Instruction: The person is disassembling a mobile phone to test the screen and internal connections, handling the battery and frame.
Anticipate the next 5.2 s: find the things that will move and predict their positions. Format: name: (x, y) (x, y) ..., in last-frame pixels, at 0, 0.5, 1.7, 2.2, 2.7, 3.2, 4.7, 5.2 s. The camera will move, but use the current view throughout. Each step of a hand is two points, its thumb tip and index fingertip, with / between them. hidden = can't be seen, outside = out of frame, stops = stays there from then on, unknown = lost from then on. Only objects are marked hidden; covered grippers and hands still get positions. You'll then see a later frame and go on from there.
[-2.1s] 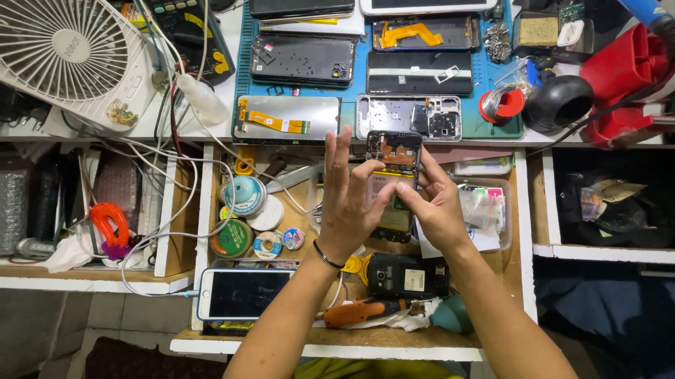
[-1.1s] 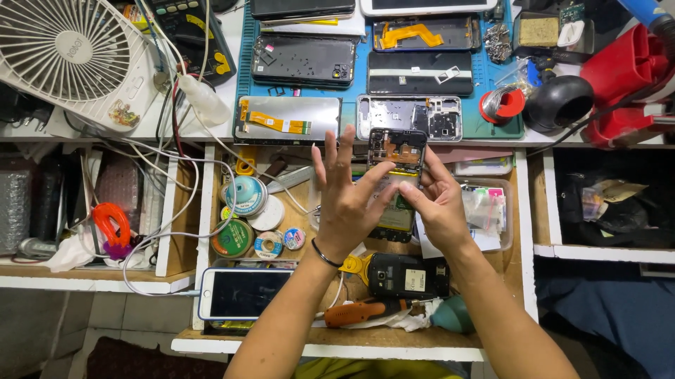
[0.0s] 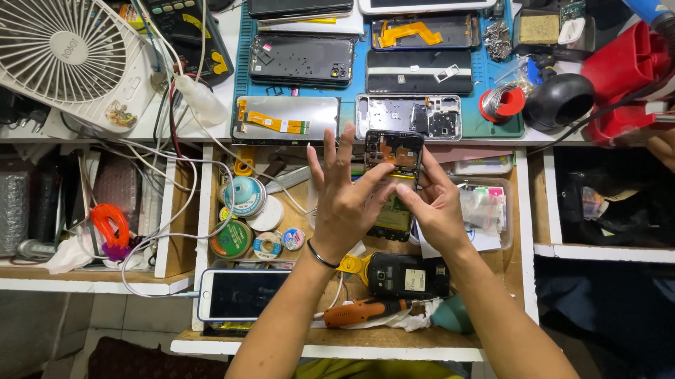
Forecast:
opened smartphone with exposed battery: (392, 185) (393, 186) (393, 184) (387, 189) (381, 196) (381, 195) (378, 197) (376, 199)
left hand: (397, 183)/(393, 169) (393, 183)/(396, 181) (390, 181)/(387, 171) (384, 183)/(333, 126) (387, 179)/(339, 123) (385, 180)/(336, 123) (388, 184)/(335, 121) (387, 183)/(322, 127)
right hand: (399, 187)/(416, 140) (400, 186)/(417, 139) (403, 185)/(421, 137) (398, 192)/(415, 143) (391, 199)/(404, 148) (394, 195)/(406, 148) (388, 199)/(398, 151) (389, 200)/(396, 152)

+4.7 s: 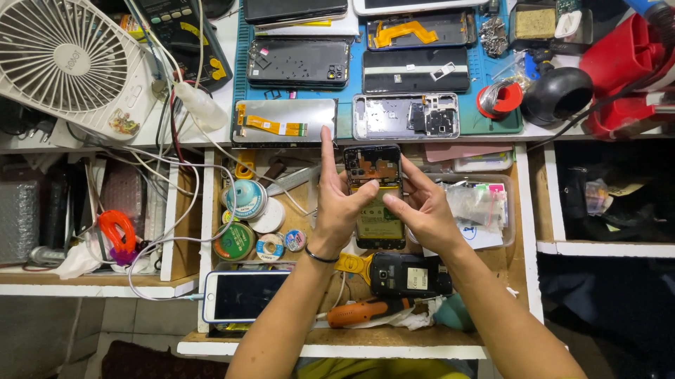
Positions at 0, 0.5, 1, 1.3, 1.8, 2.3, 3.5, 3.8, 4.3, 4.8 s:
opened smartphone with exposed battery: (377, 197) (374, 198) (376, 200) (378, 203) (378, 204) (380, 205) (409, 185) (414, 190) stops
left hand: (385, 184)/(331, 123) (384, 182)/(319, 129) (386, 184)/(323, 127) (385, 188)/(322, 126) (385, 188)/(326, 127) (385, 188)/(326, 126) (393, 194)/(390, 162) (394, 188)/(397, 173) (395, 191)/(396, 182) (394, 191)/(395, 184)
right hand: (386, 198)/(395, 150) (388, 199)/(393, 152) (394, 191)/(393, 155) (392, 190)/(389, 158) (390, 186)/(385, 159) (391, 185)/(388, 160) (425, 161)/(419, 142) (422, 164)/(413, 145) stops

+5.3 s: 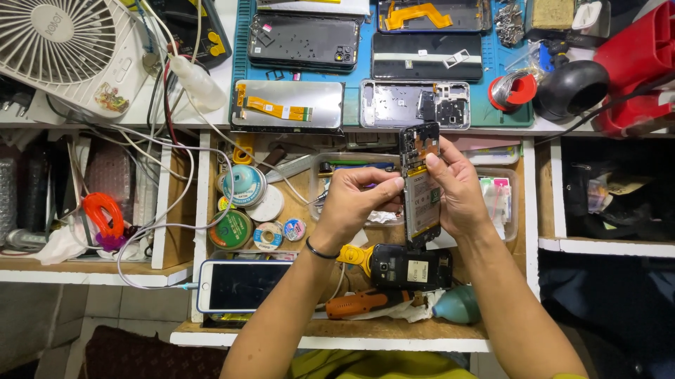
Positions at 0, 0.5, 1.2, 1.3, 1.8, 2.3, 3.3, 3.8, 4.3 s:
opened smartphone with exposed battery: (421, 185) (422, 186) (421, 185) (421, 185) (420, 186) (421, 186) (421, 187) (483, 177) (439, 177)
left hand: (404, 183)/(404, 176) (403, 183)/(404, 176) (403, 182)/(403, 177) (403, 182)/(403, 176) (402, 182)/(403, 177) (402, 182)/(403, 177) (403, 184)/(405, 178) (387, 164)/(398, 151) (400, 173)/(412, 163)
right hand: (429, 157)/(424, 133) (430, 156)/(426, 132) (428, 157)/(425, 132) (429, 157)/(425, 132) (429, 157)/(426, 132) (428, 156)/(426, 131) (430, 158)/(423, 133) (476, 149)/(438, 122) (453, 149)/(436, 124)

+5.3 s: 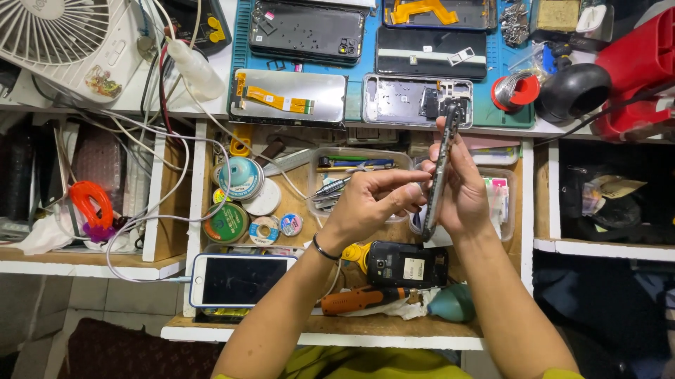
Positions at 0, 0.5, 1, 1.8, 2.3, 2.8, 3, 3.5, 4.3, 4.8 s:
opened smartphone with exposed battery: (441, 174) (424, 158) (398, 177) (400, 178) (419, 168) (404, 155) (400, 150) (406, 156) (416, 171) (415, 172)
left hand: (418, 190)/(429, 172) (395, 174)/(390, 138) (405, 169)/(411, 159) (401, 169)/(391, 145) (414, 184)/(400, 143) (402, 170)/(392, 139) (398, 168)/(387, 138) (406, 175)/(398, 143) (412, 189)/(408, 155) (414, 189)/(410, 155)
right hand: (456, 147)/(441, 119) (429, 167)/(457, 110) (409, 183)/(427, 128) (412, 183)/(424, 122) (431, 171)/(445, 119) (415, 171)/(453, 119) (405, 175)/(422, 130) (442, 153)/(439, 124) (440, 150)/(431, 147) (438, 152)/(430, 145)

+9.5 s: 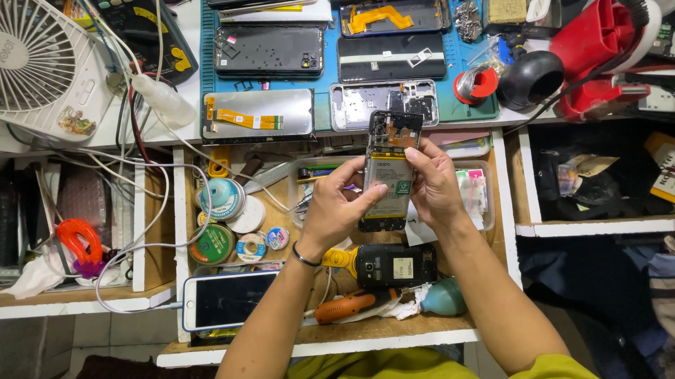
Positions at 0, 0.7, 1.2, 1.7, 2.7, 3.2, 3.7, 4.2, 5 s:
opened smartphone with exposed battery: (389, 172) (390, 172) (389, 175) (402, 159) (419, 153) (443, 137) (419, 139) (327, 144) (335, 146)
white charging cable: hidden hidden hidden hidden (156, 218) (109, 214) (128, 180) (122, 169) (132, 167)
left hand: (385, 188)/(379, 155) (386, 189)/(380, 155) (382, 195)/(379, 163) (346, 200)/(342, 138) (123, 276)/(141, 249) (65, 254)/(57, 240) (227, 165)/(228, 150) (250, 177)/(243, 164) (260, 183)/(255, 175)
right hand: (409, 150)/(401, 141) (409, 152)/(405, 143) (400, 159)/(387, 152) (417, 151)/(417, 145) (437, 153)/(432, 136) (465, 138)/(455, 129) (439, 139)/(439, 140) (355, 147)/(354, 149) (362, 156)/(368, 148)

